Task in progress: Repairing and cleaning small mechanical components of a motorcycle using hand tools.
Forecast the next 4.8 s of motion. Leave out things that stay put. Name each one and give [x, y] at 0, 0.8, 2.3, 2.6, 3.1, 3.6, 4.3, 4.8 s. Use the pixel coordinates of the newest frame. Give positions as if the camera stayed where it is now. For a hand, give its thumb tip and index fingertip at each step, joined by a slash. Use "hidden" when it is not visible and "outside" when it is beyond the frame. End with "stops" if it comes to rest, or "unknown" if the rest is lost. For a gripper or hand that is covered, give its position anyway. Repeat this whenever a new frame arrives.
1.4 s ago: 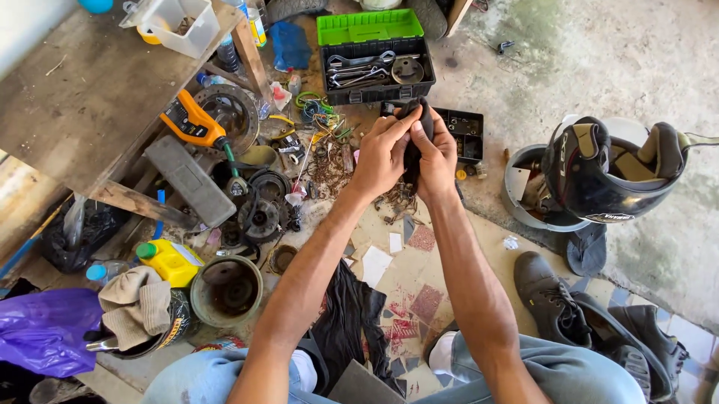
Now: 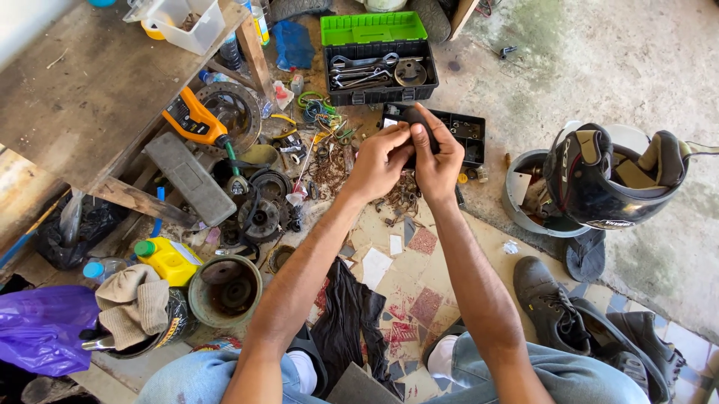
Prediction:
small black rag: [412, 123] [405, 135] [405, 144] [413, 141] [416, 143] [435, 142] [411, 143] [418, 148]
left hand: [412, 149]/[421, 127] [400, 136]/[392, 122] [400, 142]/[394, 125] [407, 139]/[409, 117] [402, 139]/[401, 133] [392, 132]/[397, 124] [400, 138]/[392, 136] [387, 130]/[385, 147]
right hand: [414, 127]/[418, 107] [409, 136]/[397, 121] [406, 140]/[396, 136] [412, 135]/[408, 137] [405, 141]/[411, 139] [461, 120]/[440, 106] [403, 139]/[408, 136] [443, 117]/[410, 113]

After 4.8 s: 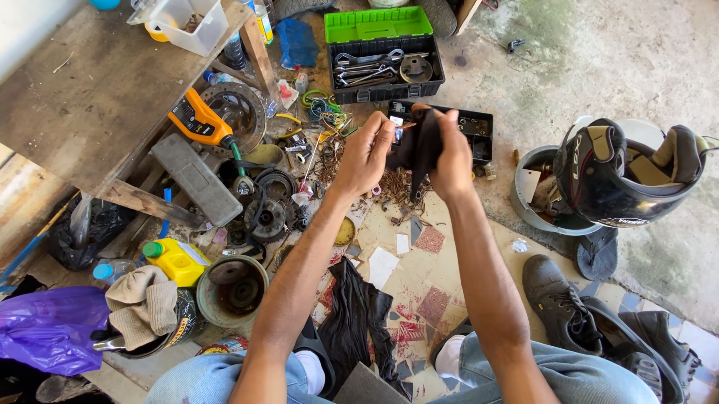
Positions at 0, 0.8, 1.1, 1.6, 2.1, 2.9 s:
small black rag: [421, 144] [411, 137] [411, 135] [419, 140] [417, 141] [373, 167]
thin copper-colored metal pin: [406, 127] hidden hidden hidden [385, 120] [339, 147]
left hand: [390, 126]/[388, 143] [400, 135]/[393, 133] [397, 133]/[388, 142] [383, 123]/[387, 142] [383, 122]/[383, 115] [335, 160]/[335, 153]
right hand: [446, 111]/[413, 108] [403, 133]/[406, 133] [402, 132]/[410, 131] [446, 108]/[419, 112] [447, 110]/[416, 107] [371, 156]/[372, 153]

